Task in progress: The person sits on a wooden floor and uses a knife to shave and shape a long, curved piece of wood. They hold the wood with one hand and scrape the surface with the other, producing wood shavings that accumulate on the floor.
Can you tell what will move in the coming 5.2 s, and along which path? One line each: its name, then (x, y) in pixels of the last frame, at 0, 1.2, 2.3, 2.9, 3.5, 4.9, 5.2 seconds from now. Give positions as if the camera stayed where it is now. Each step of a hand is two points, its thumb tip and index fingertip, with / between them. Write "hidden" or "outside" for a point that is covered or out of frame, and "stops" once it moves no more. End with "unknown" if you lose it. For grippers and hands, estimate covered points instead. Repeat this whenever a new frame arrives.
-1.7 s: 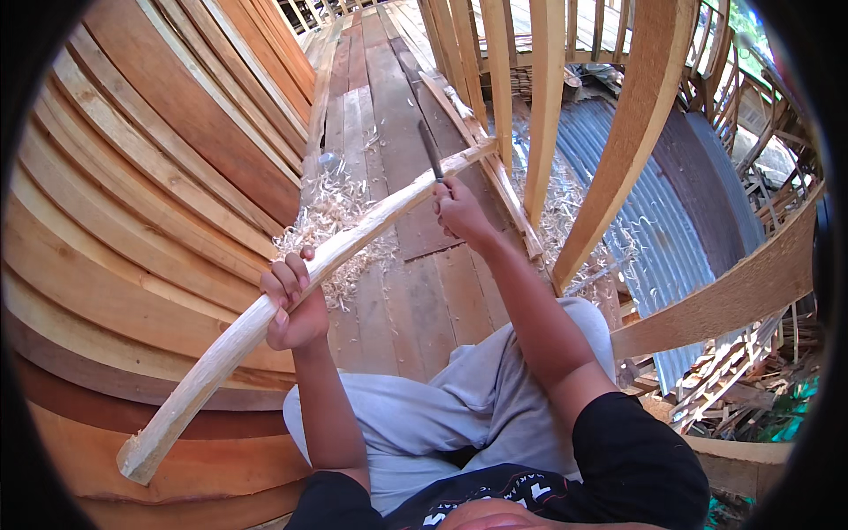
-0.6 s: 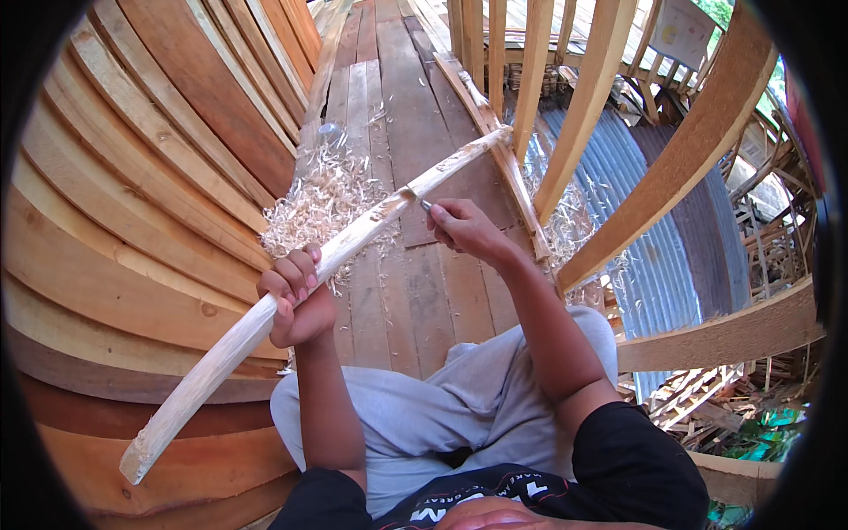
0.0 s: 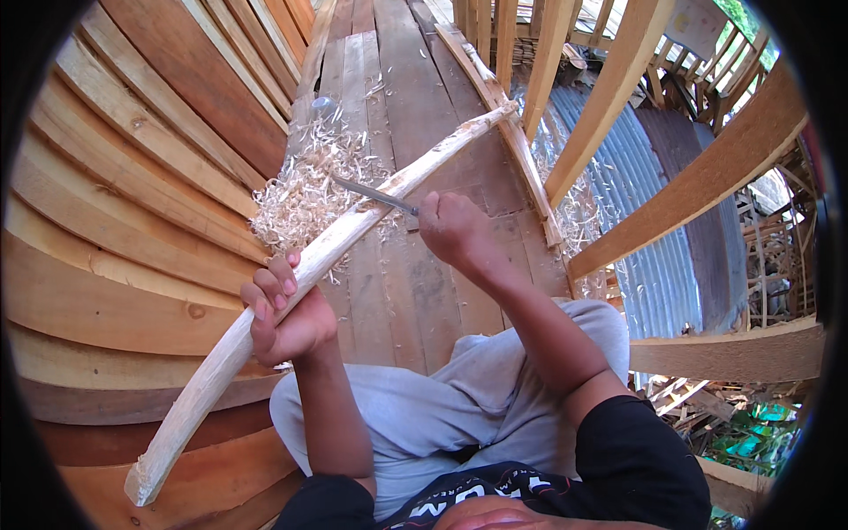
long curved wooden stick: (326, 249) (332, 255) (316, 259) (327, 265) (336, 267) (341, 261) (332, 257)
knife: (384, 197) (384, 205) (386, 211) (379, 215) (357, 229) (383, 198) (397, 192)
left hand: (263, 314)/(267, 317) (276, 306)/(280, 313) (265, 319)/(265, 317) (278, 328)/(275, 327) (291, 323)/(290, 327) (282, 332)/(282, 332) (295, 306)/(292, 309)
right hand: (430, 195)/(437, 223) (434, 196)/(439, 217) (431, 194)/(444, 222) (422, 209)/(433, 245) (411, 216)/(425, 248) (433, 195)/(437, 222) (441, 187)/(449, 211)

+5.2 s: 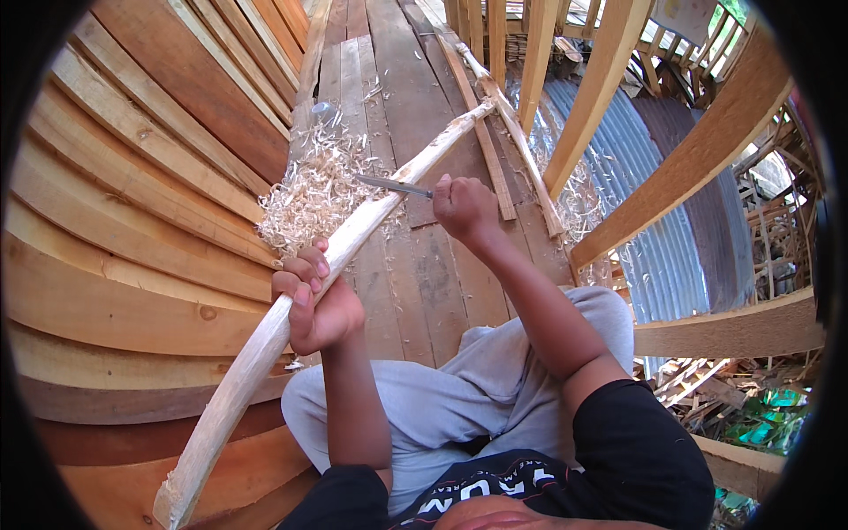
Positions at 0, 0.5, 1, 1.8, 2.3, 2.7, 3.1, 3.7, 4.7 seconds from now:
long curved wooden stick: (339, 248) (326, 253) (334, 248) (330, 261) (319, 253) (326, 255) (342, 263) (342, 255) (333, 261)
knife: (400, 187) (435, 171) (416, 168) (370, 202) (379, 212) (391, 192) (400, 182) (368, 192) (398, 168)
left hand: (304, 297)/(301, 300) (224, 360)/(229, 356) (220, 386)/(222, 377) (258, 349)/(257, 344) (262, 312)/(262, 312) (252, 343)/(250, 334) (257, 343)/(254, 340) (225, 401)/(221, 391) (227, 370)/(226, 361)
right hand: (443, 179)/(452, 203) (461, 168)/(465, 191) (448, 168)/(457, 197) (416, 205)/(425, 233) (425, 199)/(438, 226) (439, 188)/(446, 218) (446, 179)/(459, 219) (407, 187)/(434, 233) (416, 186)/(451, 221)

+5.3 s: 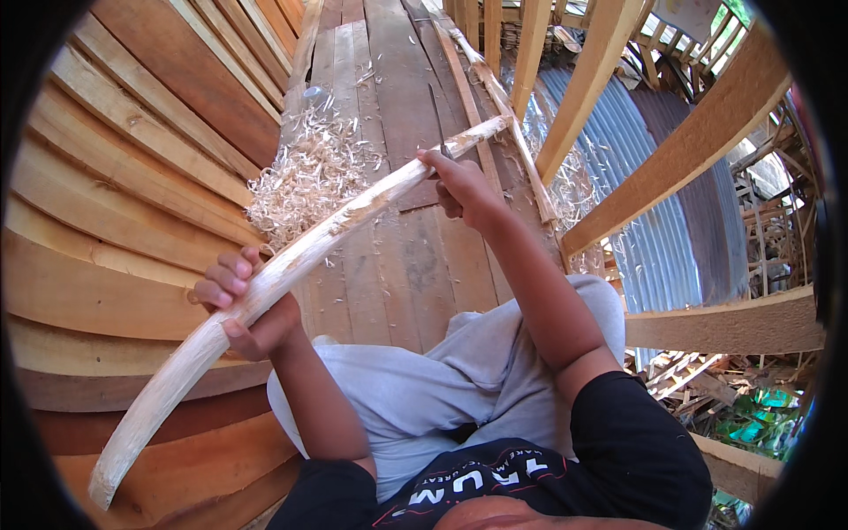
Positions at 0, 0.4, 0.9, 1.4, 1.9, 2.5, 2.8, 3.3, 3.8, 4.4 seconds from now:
knife: (440, 132) (404, 167) (371, 183) (397, 180) (399, 173) (387, 172) (367, 192) (400, 168) (428, 153) (418, 156)
left hand: (227, 318)/(226, 303) (276, 267)/(278, 269) (278, 261)/(277, 264) (281, 266)/(284, 270) (278, 253)/(281, 256) (304, 265)/(296, 261) (303, 259)/(297, 257) (302, 264)/(296, 262) (305, 272)/(300, 270) (285, 266)/(282, 265)
right hand: (423, 153)/(432, 179) (417, 166)/(435, 208) (417, 177)/(423, 209) (433, 169)/(438, 198) (426, 171)/(434, 199) (425, 168)/(434, 193) (418, 178)/(428, 205) (426, 174)/(435, 202) (451, 146)/(452, 173) (448, 166)/(451, 190)

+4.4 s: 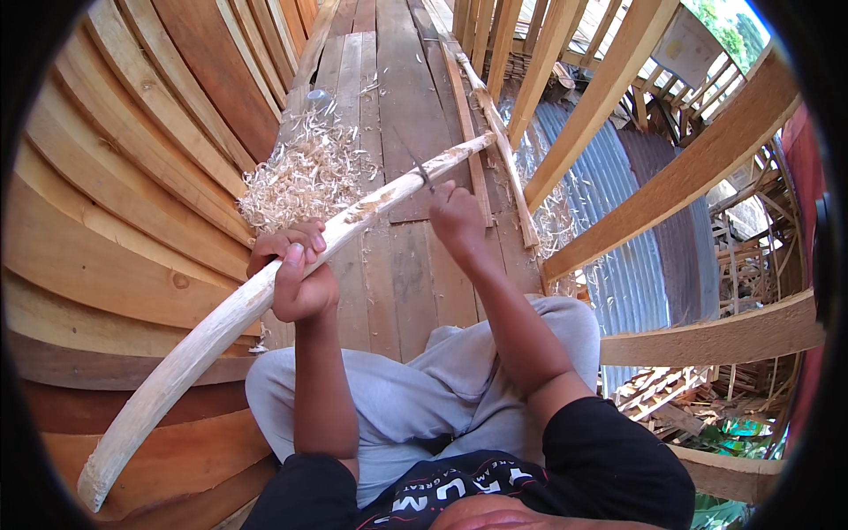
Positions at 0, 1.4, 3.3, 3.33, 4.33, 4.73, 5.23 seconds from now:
long curved wooden stick: (326, 240) (313, 248) (302, 253) stops
knife: (420, 168) (441, 154) (438, 182) (439, 182) (401, 181) (366, 203) (396, 180)
left hand: (292, 254)/(288, 253) (265, 276)/(259, 276) (249, 278)/(246, 276) (250, 278)/(246, 276) (254, 282)/(249, 284) (259, 281)/(256, 282) (261, 276)/(257, 276)
right hand: (448, 182)/(446, 205) (478, 164)/(479, 182) (439, 192)/(441, 199) (438, 194)/(441, 204) (438, 181)/(438, 208) (430, 195)/(433, 224) (440, 186)/(442, 211)

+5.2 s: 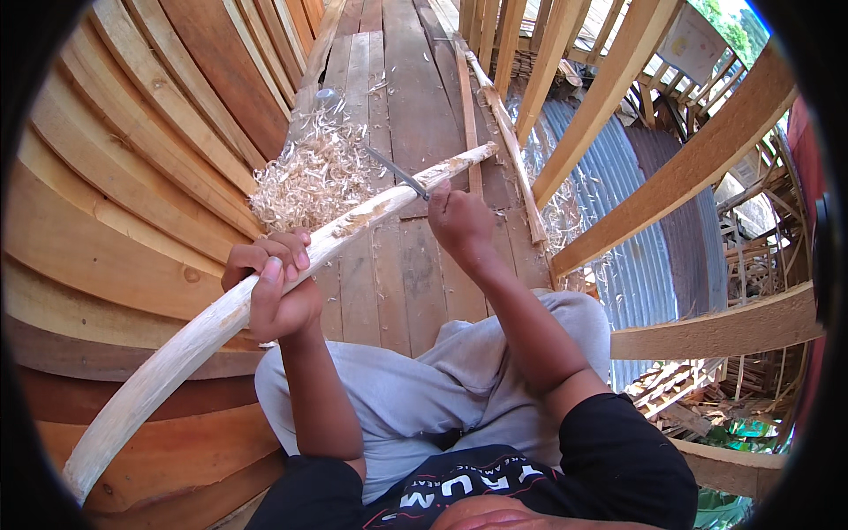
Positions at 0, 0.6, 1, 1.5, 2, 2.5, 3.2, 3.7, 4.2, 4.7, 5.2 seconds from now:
long curved wooden stick: (315, 249) (310, 251) (307, 249) (316, 246) (317, 241) (322, 238) (324, 252) (321, 253) (322, 254) (315, 256) (277, 270)
knife: (404, 176) (445, 150) (443, 175) (419, 160) (436, 173) (526, 134) (404, 182) (412, 191) (422, 190) (418, 172) (457, 164)
left hand: (272, 268)/(268, 268) (273, 267)/(271, 268) (265, 272)/(262, 272) (261, 267)/(258, 268) (257, 264)/(255, 266) (256, 266)/(254, 267) (275, 279)/(265, 280) (278, 282)/(269, 285) (276, 281)/(267, 283) (289, 267)/(282, 268) (299, 255)/(294, 258)
right hand: (447, 182)/(450, 206) (480, 158)/(484, 179) (448, 176)/(452, 186) (440, 174)/(443, 203) (435, 172)/(447, 212) (522, 149)/(509, 167) (444, 189)/(446, 219) (431, 196)/(435, 228) (431, 199)/(435, 224) (453, 175)/(457, 200) (477, 174)/(482, 192)

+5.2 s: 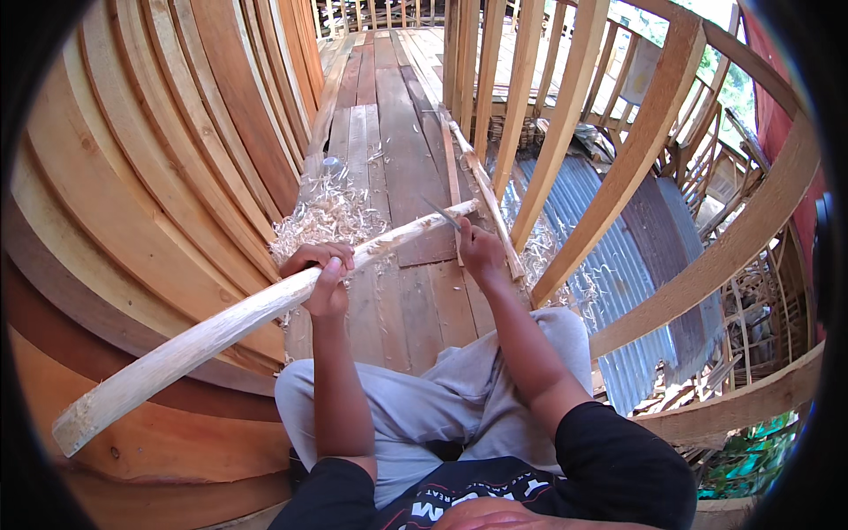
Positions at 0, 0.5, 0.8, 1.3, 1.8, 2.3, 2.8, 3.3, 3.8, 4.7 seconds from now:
long curved wooden stick: (318, 276) (304, 280) (301, 289) (304, 296) (311, 297) (343, 281) (361, 274) stops
knife: (445, 216) (436, 216) (431, 218) (422, 221) (417, 223) (440, 206) (551, 210) (436, 248) (415, 247) (418, 244)
left hand: (336, 265)/(332, 268) (336, 264)/(330, 266) (327, 276)/(321, 277) (324, 287)/(317, 287) (323, 294)/(314, 296) (317, 304)/(304, 305) (319, 309)/(305, 307) (327, 315)/(310, 313) (337, 317)/(321, 315) (336, 316)/(323, 316)
right hand: (462, 222)/(467, 238) (450, 238)/(446, 244) (447, 235)/(438, 252) (442, 234)/(440, 250) (427, 238)/(432, 257) (460, 211)/(471, 241) (544, 206)/(543, 204) (440, 257)/(447, 274) (446, 247)/(450, 271) (433, 253)/(440, 275)

